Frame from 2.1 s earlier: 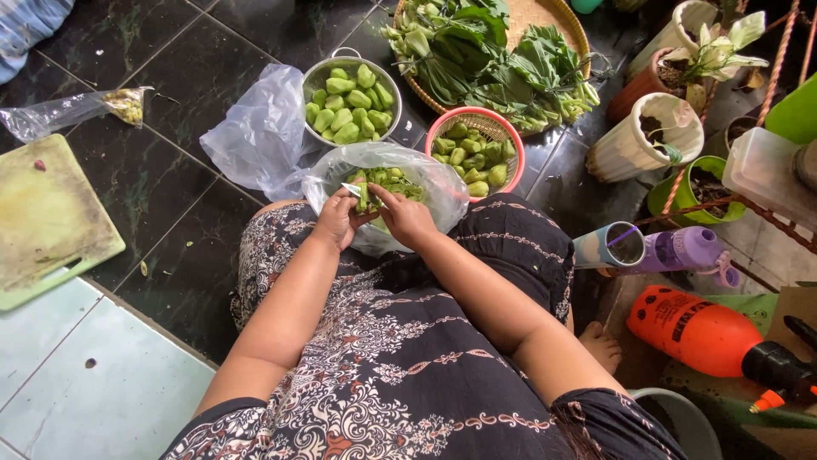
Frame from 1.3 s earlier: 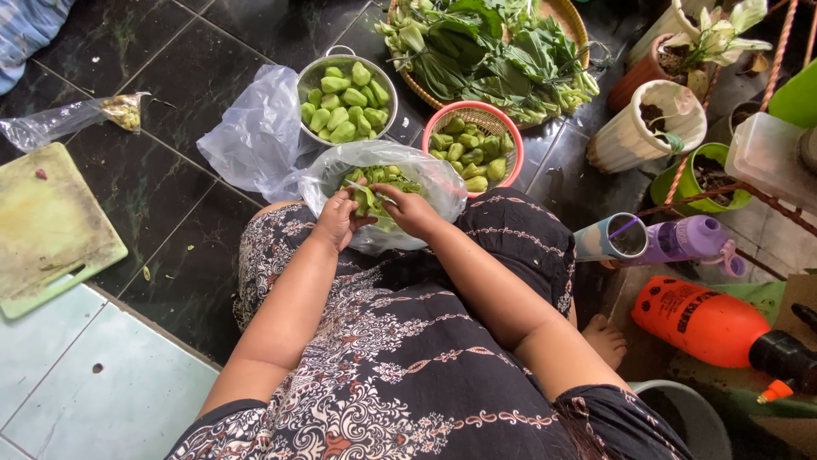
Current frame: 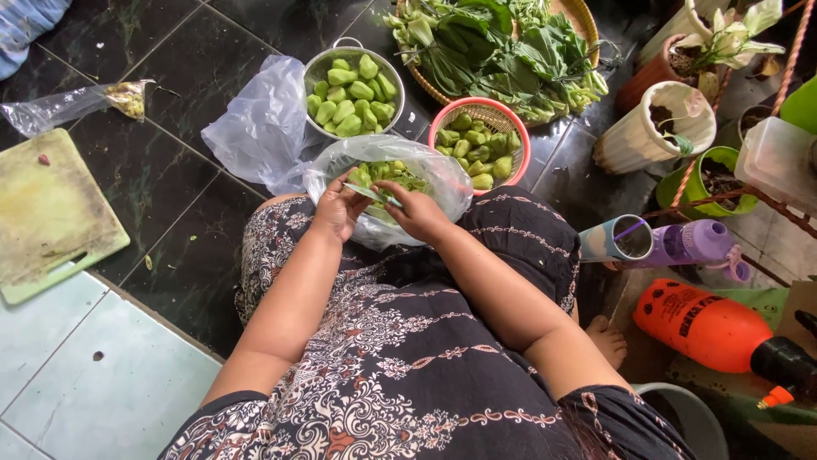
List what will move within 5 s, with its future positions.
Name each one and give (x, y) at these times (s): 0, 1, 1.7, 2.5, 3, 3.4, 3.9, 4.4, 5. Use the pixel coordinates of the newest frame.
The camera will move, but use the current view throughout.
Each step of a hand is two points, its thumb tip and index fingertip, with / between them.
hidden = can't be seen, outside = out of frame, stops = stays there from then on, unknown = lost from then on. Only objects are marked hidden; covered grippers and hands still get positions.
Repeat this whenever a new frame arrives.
small green chayote: (360, 181) (361, 185) (362, 188) (364, 194) (364, 197) (364, 199) (363, 190) (358, 186) (357, 196)
small teal-handled knife: (374, 195) (370, 197) (369, 195) (371, 194) (375, 194) (375, 190) (395, 176) (382, 190) (368, 203)
left hand: (355, 181)/(352, 167) (358, 184)/(355, 171) (363, 194)/(360, 172) (363, 199)/(363, 174) (365, 202)/(368, 176) (365, 202)/(366, 179) (361, 192)/(363, 172) (353, 187)/(352, 175) (350, 183)/(352, 178)
right hand: (386, 205)/(376, 181) (385, 209)/(373, 184) (384, 208)/(373, 182) (387, 208)/(375, 182) (389, 207)/(378, 184) (390, 205)/(378, 184) (404, 187)/(396, 166) (391, 201)/(389, 186) (383, 210)/(367, 187)

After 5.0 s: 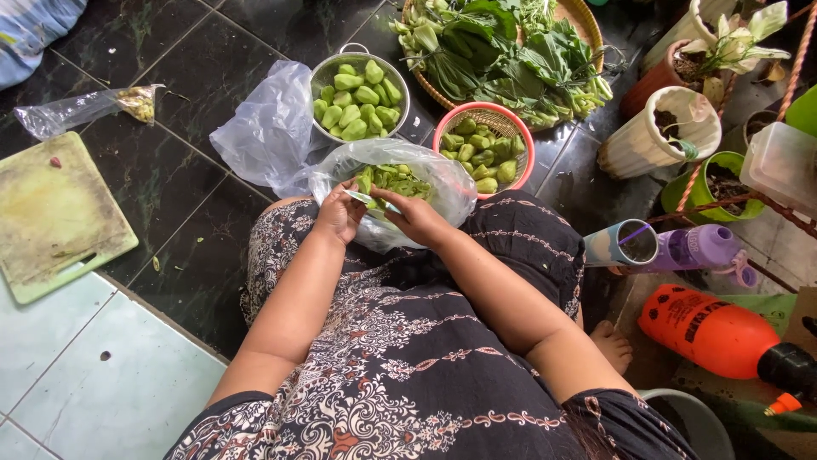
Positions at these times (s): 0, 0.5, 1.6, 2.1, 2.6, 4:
small green chayote: (361, 195) (363, 193) (369, 199) (371, 196) (376, 197) (381, 206)
small teal-handled knife: (373, 202) (371, 201) (379, 200) (377, 195) (389, 188) (387, 193)
left hand: (355, 183)/(356, 178) (355, 185)/(357, 181) (368, 201)/(370, 179) (368, 197)/(366, 183) (375, 200)/(372, 187) (374, 200)/(376, 194)
right hand: (387, 209)/(371, 186) (387, 210)/(373, 185) (394, 210)/(381, 187) (392, 209)/(379, 182) (402, 202)/(390, 175) (400, 203)/(386, 182)

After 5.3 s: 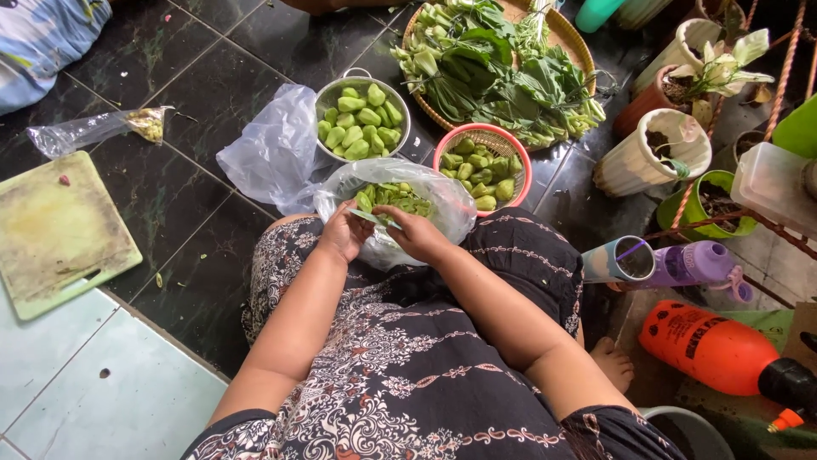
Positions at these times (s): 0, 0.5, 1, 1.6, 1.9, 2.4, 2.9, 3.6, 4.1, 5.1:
small teal-handled knife: (375, 218) (373, 219) (371, 216) (374, 216) (373, 213) (373, 211) (374, 208) (381, 204) (391, 197) (373, 215)
left hand: (353, 198)/(353, 201) (354, 196)/(354, 201) (357, 197)/(354, 202) (362, 203)/(356, 202) (365, 208)/(357, 203) (364, 210)/(361, 197) (364, 211)/(366, 197) (366, 210)/(369, 200) (364, 205)/(366, 196) (360, 200)/(363, 194)
right hand: (389, 228)/(376, 206) (388, 229)/(374, 205) (386, 228)/(372, 205) (389, 228)/(376, 203) (387, 228)/(375, 202) (387, 228)/(375, 201) (387, 224)/(377, 197) (392, 219)/(379, 197) (401, 210)/(397, 193) (387, 227)/(375, 203)

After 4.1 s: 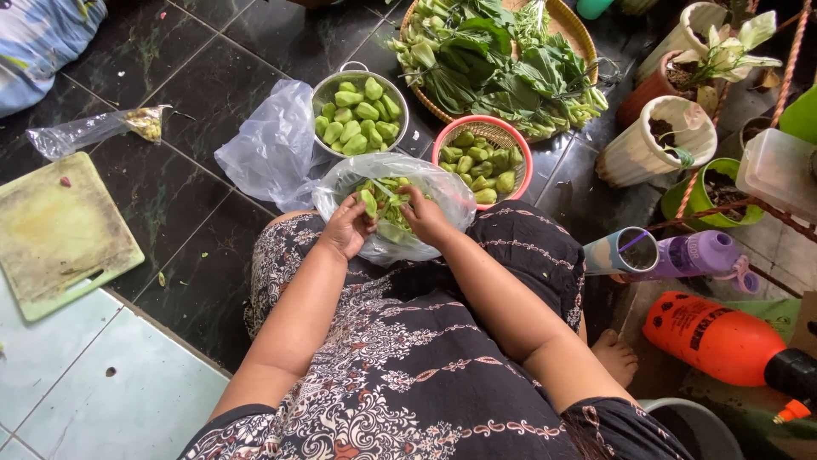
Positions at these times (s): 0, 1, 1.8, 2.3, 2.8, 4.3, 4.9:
small teal-handled knife: (391, 193) (373, 211) (372, 209) (374, 206) (376, 204) (394, 191) (378, 211)
right hand: (401, 206)/(397, 188) (387, 223)/(374, 199) (387, 222)/(375, 197) (389, 221)/(377, 196) (389, 220)/(379, 193) (406, 210)/(395, 188) (392, 221)/(380, 194)

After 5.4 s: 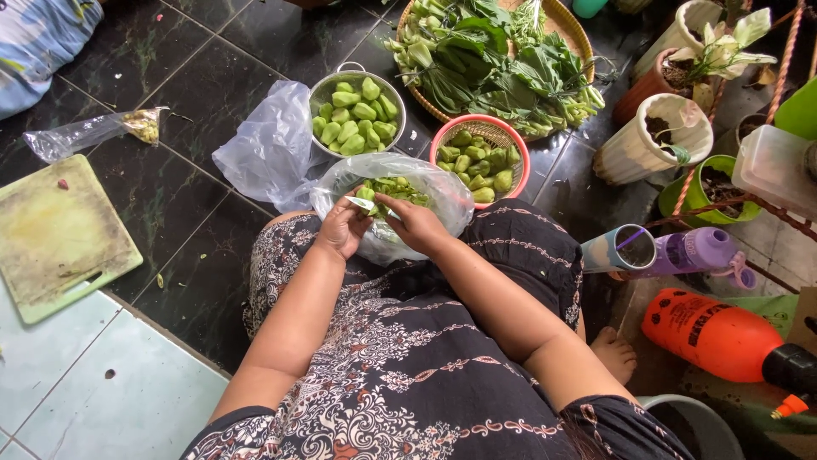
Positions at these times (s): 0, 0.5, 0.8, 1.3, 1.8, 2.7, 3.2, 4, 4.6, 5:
small teal-handled knife: (373, 207) (383, 199) (387, 193) (373, 211) (370, 211) (390, 191) (386, 190) (373, 209) (370, 206) (378, 195)
right hand: (391, 216)/(376, 189) (394, 212)/(383, 186) (399, 209)/(385, 184) (389, 222)/(373, 199) (386, 222)/(370, 199) (406, 206)/(393, 184) (402, 207)/(388, 186) (383, 221)/(372, 191) (384, 217)/(372, 191) (390, 210)/(381, 186)

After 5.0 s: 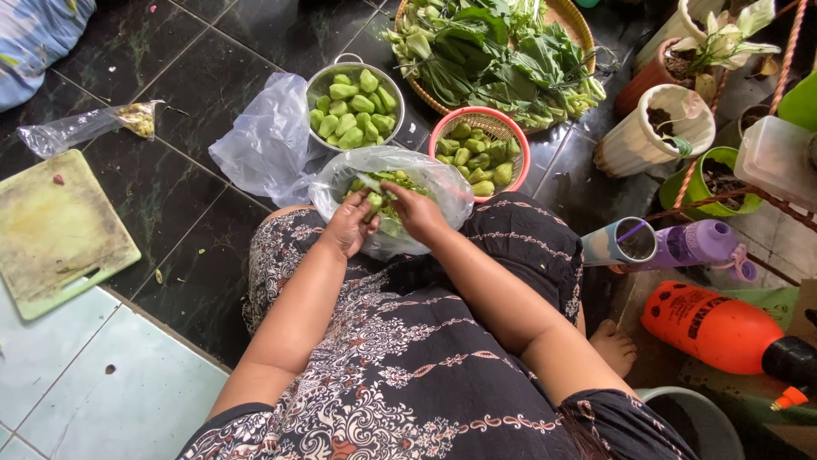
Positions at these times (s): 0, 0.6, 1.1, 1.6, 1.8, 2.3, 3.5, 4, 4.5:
small green chayote: (373, 202) (358, 200) (356, 201) (356, 203) (355, 204) (360, 205) (348, 108) stops
small teal-handled knife: (379, 189) (388, 189) (372, 204) (368, 205) (367, 204) (369, 195) (393, 214) (413, 192) hidden
left hand: (370, 198)/(372, 187) (349, 187)/(369, 183) (343, 186)/(356, 191) (346, 188)/(360, 195) (346, 187)/(363, 195) (356, 193)/(372, 193) (344, 98)/(353, 81) (323, 112)/(340, 100) (324, 144)/(333, 134)
right hand: (392, 205)/(383, 180) (396, 199)/(391, 180) (384, 214)/(377, 193) (382, 216)/(369, 192) (381, 217)/(369, 194) (383, 208)/(371, 189) (401, 221)/(398, 213) (419, 201)/(420, 190) (423, 191)/(422, 163)

